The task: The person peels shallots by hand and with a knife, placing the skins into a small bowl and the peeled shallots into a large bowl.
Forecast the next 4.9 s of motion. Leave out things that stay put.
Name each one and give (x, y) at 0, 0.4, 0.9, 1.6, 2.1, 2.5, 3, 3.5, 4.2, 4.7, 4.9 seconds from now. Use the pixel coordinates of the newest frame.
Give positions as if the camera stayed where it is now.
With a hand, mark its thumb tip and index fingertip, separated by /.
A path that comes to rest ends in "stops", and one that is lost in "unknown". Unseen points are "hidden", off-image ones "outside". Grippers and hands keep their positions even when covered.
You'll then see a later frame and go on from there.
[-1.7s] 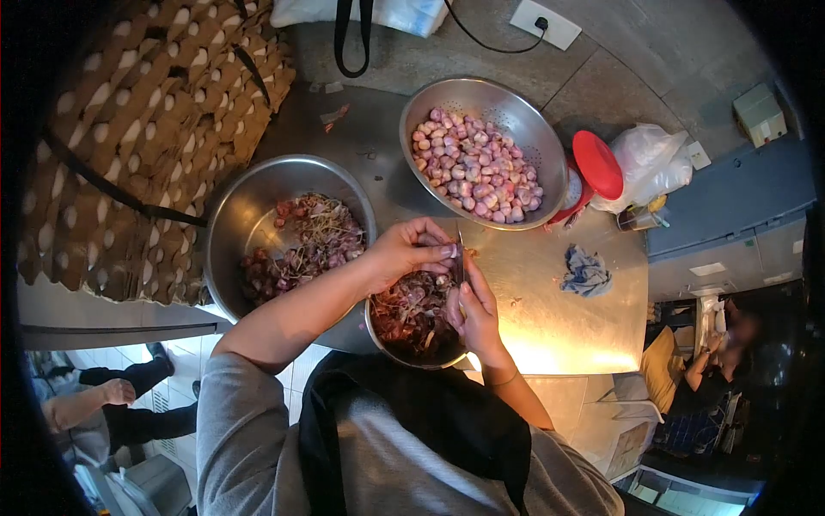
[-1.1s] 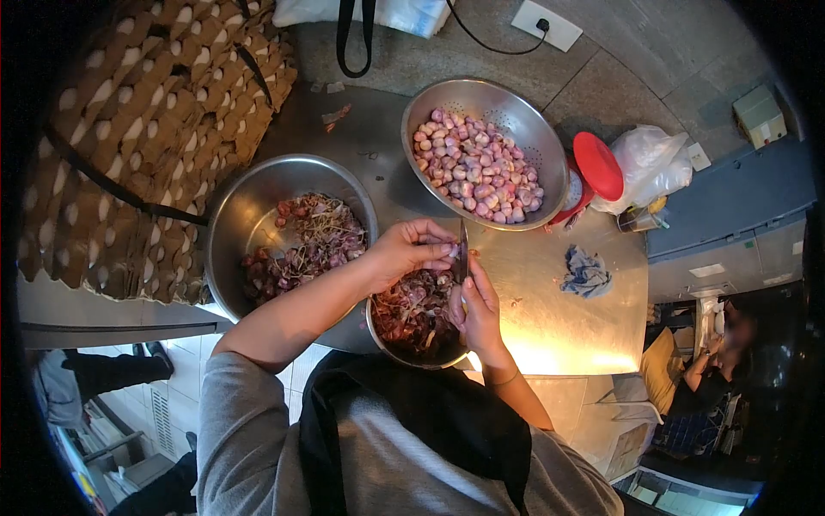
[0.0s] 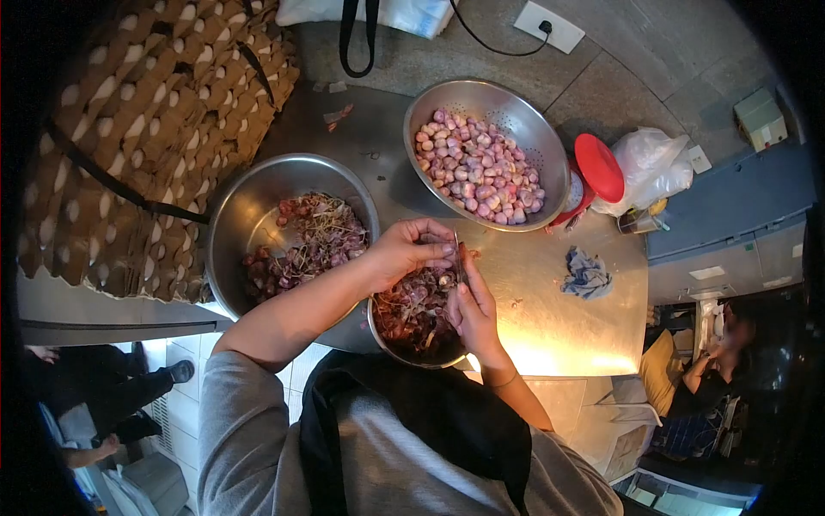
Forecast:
small purple shallot: (452, 253) (454, 250) (454, 250) (454, 251) (453, 252) (453, 252) (429, 183) hidden hidden hidden hidden
plump pinkish shallot: hidden hidden hidden hidden hidden hidden hidden hidden hidden (281, 219) (367, 228)
left hand: (446, 248)/(452, 238) (447, 247)/(451, 240) (446, 247)/(452, 240) (448, 245)/(457, 237) (448, 250)/(457, 239) (450, 252)/(458, 241) (431, 191)/(431, 170) (365, 185)/(372, 175) (284, 263)/(280, 246) (294, 240)/(292, 221) (391, 248)/(394, 225)

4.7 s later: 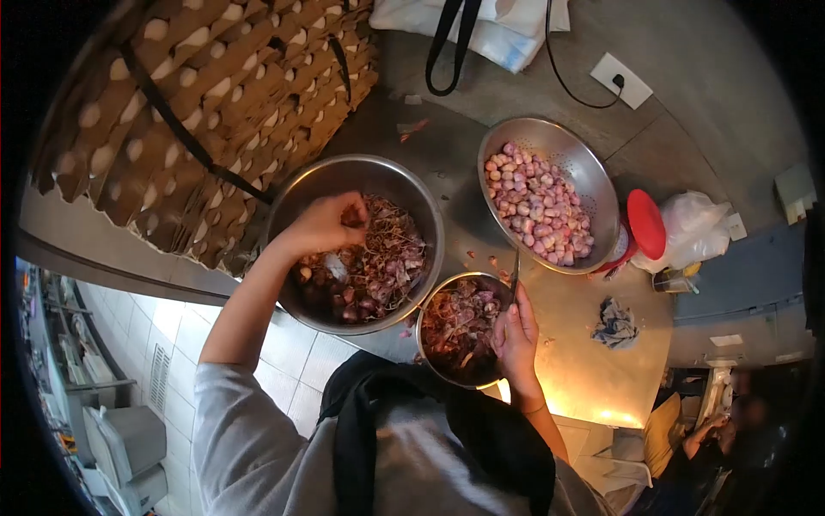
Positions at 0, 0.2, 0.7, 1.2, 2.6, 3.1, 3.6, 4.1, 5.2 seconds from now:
small paring knife: (514, 284) (514, 291) (508, 313) (512, 294) (530, 306) (519, 316) (508, 310) (524, 305) (532, 312)
plump pinkish shallot: (352, 217) (442, 244) (497, 300) (495, 305) (496, 307) (504, 301) (502, 305) (510, 312) (511, 307)
left hand: (362, 239)/(362, 221) (462, 267)/(467, 246) (500, 313)/(496, 292) (490, 314)/(492, 297) (497, 309)/(506, 295) (502, 301)/(509, 289) (500, 308)/(497, 295) (505, 317)/(511, 302) (508, 309)/(514, 298)
right hand: (511, 307)/(517, 281) (514, 313)/(515, 284) (510, 335)/(516, 303) (517, 312)/(506, 306) (537, 322)/(524, 320) (521, 339)/(518, 309) (508, 330)/(510, 308) (525, 324)/(523, 318) (540, 336)/(530, 308)

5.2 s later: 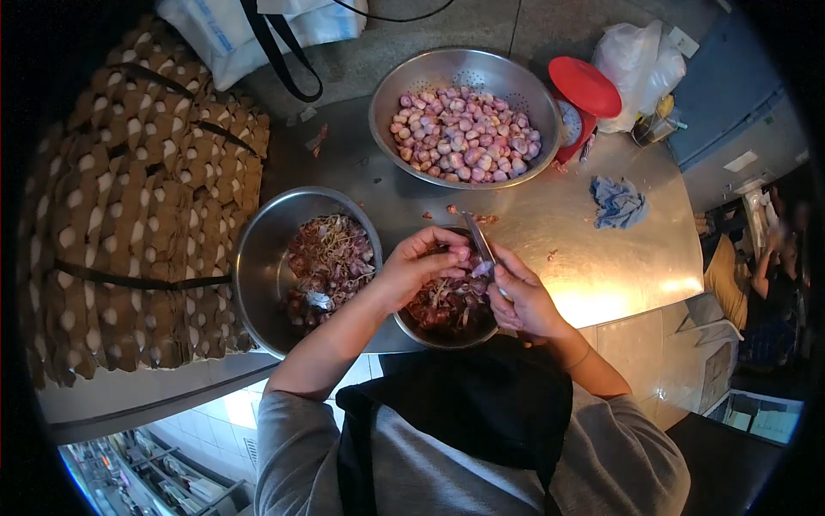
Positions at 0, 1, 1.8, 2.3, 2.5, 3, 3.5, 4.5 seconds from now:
small paring knife: (482, 248) (474, 261) (471, 256) (478, 248) (478, 243) (488, 250) (466, 262) (479, 264)
left hand: (456, 259)/(460, 243) (453, 260)/(442, 241) (454, 259)/(438, 243) (450, 258)/(439, 244) (450, 258)/(448, 241) (452, 259)/(452, 236) (449, 259)/(439, 247) (440, 249)/(442, 233)
right hand: (502, 269)/(482, 244) (484, 282)/(474, 254) (483, 277)/(472, 251) (490, 266)/(475, 245) (492, 265)/(479, 244) (494, 270)/(482, 247) (479, 284)/(465, 256) (488, 291)/(481, 255)

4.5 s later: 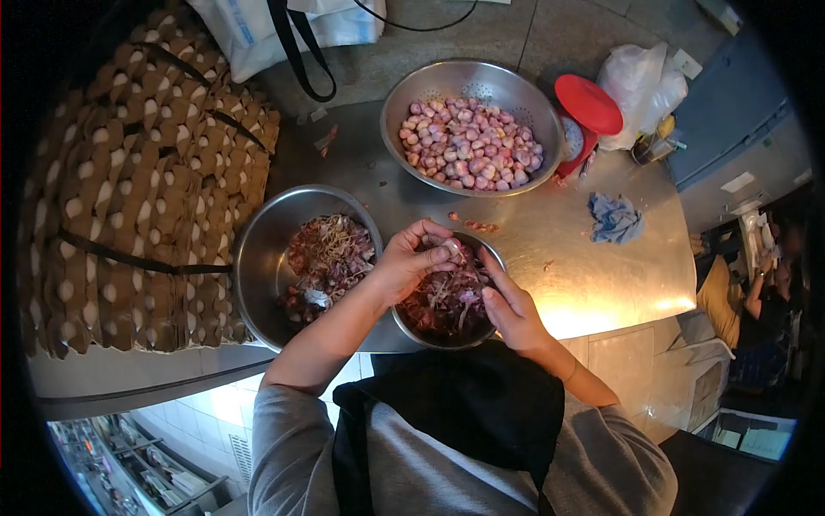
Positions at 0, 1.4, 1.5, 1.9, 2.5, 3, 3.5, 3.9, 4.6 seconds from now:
small paring knife: (480, 266) (472, 248) (488, 247) (465, 258) (493, 247) (462, 258) (473, 259) (467, 261) (474, 252)
right hand: (487, 292)/(482, 258) (482, 270)/(476, 243) (490, 264)/(484, 238) (476, 278)/(472, 241) (493, 263)/(487, 237) (476, 282)/(471, 246) (482, 280)/(475, 248) stops

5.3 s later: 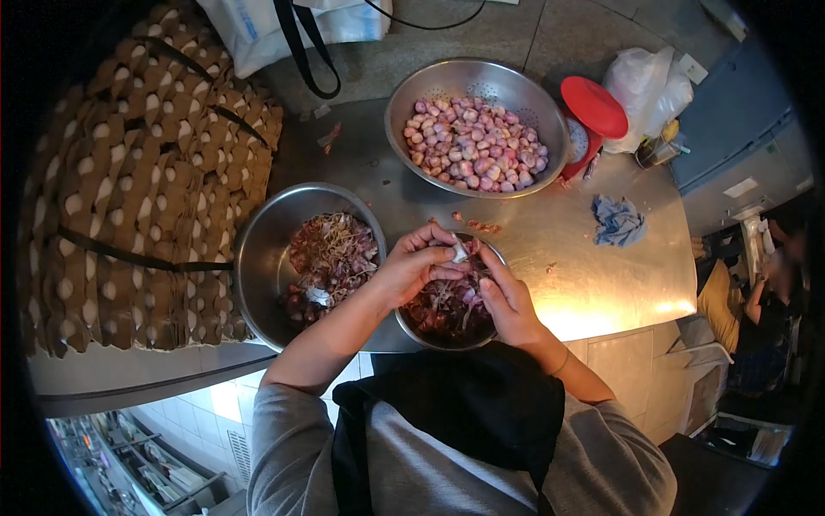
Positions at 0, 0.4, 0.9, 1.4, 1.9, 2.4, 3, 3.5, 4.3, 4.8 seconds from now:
small paring knife: (472, 262) (472, 260) (480, 248) (473, 257) (472, 260) (481, 271) (480, 273) (486, 266) (467, 283) (472, 267)
plump pinkish shallot: (458, 254) (459, 256) (456, 259) (457, 255) (457, 253) (461, 258) (465, 278) (466, 285) (455, 280) (464, 204)
left hand: (449, 250)/(454, 242) (451, 252)/(454, 245) (450, 258)/(456, 246) (453, 261)/(452, 241) (454, 263)/(447, 244) (455, 267)/(446, 246) (460, 282)/(454, 273) (457, 290)/(456, 273) (460, 284)/(440, 259) (466, 214)/(454, 199)
right hand: (484, 283)/(479, 251) (482, 281)/(475, 252) (487, 271)/(480, 249) (484, 276)/(477, 252) (486, 281)/(477, 253) (497, 292)/(483, 260) (495, 293)/(476, 271) (501, 288)/(483, 262) (488, 299)/(475, 270) (484, 287)/(476, 257)

